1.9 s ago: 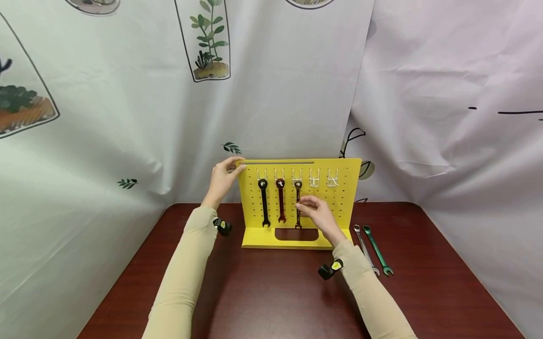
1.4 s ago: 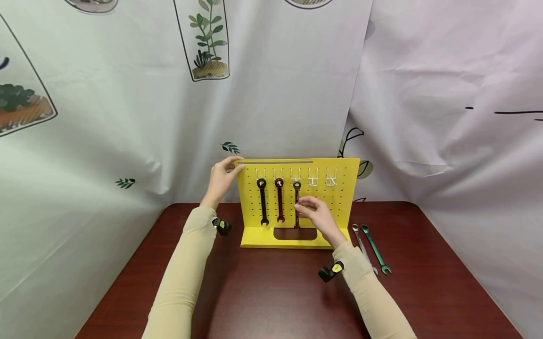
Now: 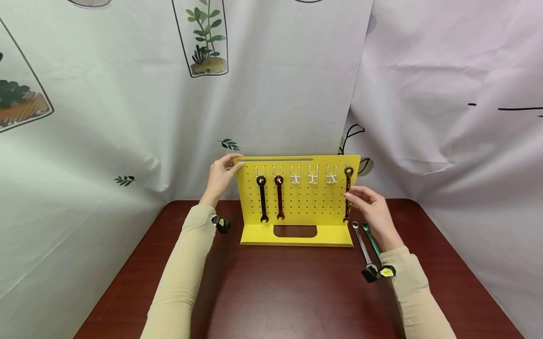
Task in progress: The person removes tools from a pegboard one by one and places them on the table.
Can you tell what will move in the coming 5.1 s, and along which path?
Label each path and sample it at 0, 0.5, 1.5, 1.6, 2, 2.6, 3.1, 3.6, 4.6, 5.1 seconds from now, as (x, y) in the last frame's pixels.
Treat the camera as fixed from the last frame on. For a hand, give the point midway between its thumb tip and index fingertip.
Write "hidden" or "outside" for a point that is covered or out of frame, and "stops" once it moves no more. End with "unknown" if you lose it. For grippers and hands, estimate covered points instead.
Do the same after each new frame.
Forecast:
gold wrench: (348, 195) (373, 195) (398, 212) (399, 214) (398, 226) (398, 232) (394, 237) (392, 241) stops
right hand: (345, 193) (371, 193) (396, 209) (397, 210) (395, 221) (395, 230) (394, 234) (391, 238) (389, 242) (389, 243)

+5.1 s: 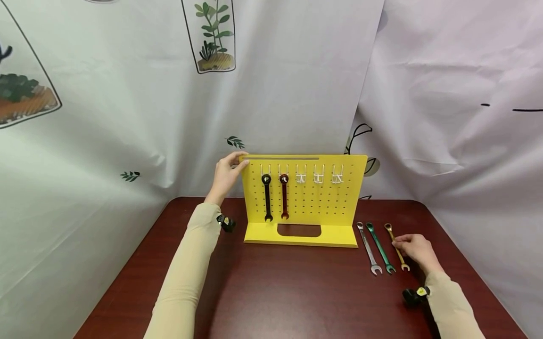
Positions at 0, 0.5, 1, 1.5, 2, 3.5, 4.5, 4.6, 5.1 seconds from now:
right hand: (395, 246) (395, 246) (396, 245) (394, 240) (379, 229) (317, 203) (290, 196) (288, 196) (281, 195)

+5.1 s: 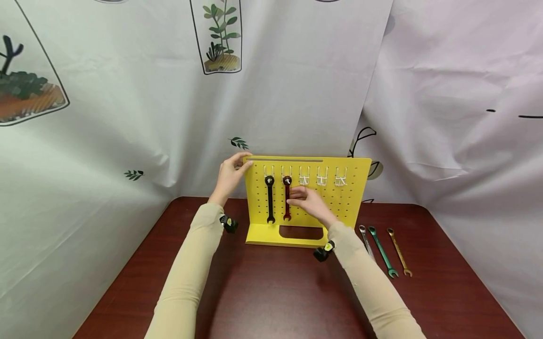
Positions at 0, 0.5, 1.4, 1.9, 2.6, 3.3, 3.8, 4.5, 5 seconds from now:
red wrench: (288, 198) (288, 198) (288, 199) (288, 199) (288, 200) (289, 200) (289, 202) (294, 205) (311, 201)
right hand: (284, 197) (276, 196) (282, 192) (282, 191) (283, 191) (283, 192) (283, 194) (289, 196) (307, 192)

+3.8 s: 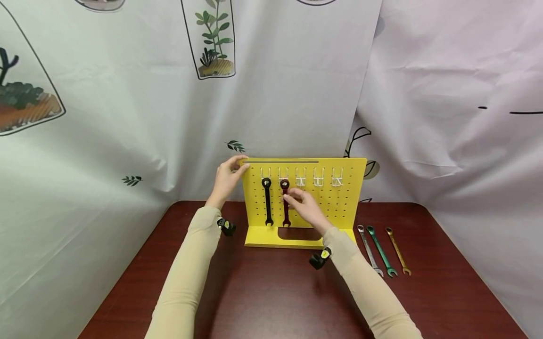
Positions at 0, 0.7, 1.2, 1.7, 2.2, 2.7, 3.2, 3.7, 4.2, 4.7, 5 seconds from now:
red wrench: (286, 203) (291, 206) (307, 202) (336, 195) (374, 192) (407, 193) (424, 205) (432, 223) (432, 235) (429, 240) (427, 244)
right hand: (280, 195) (285, 198) (303, 193) (334, 186) (373, 182) (407, 183) (424, 192) (434, 207) (431, 217) unknown

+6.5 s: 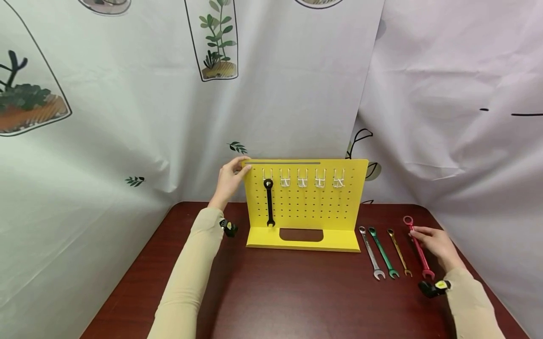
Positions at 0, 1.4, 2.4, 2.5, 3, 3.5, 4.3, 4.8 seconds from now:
right hand: (413, 233) (411, 237) (409, 238) (409, 238) (408, 237) (409, 238) (409, 236) (396, 225)

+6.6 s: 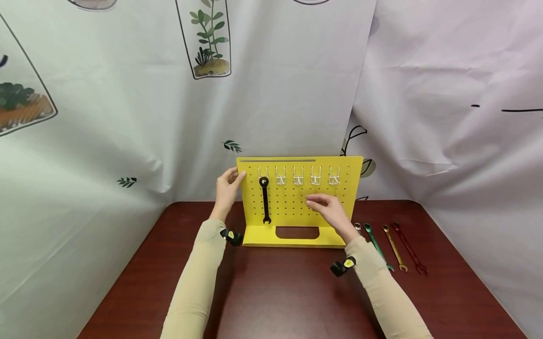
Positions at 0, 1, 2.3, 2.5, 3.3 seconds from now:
right hand: (303, 201) (269, 196) (258, 195) stops

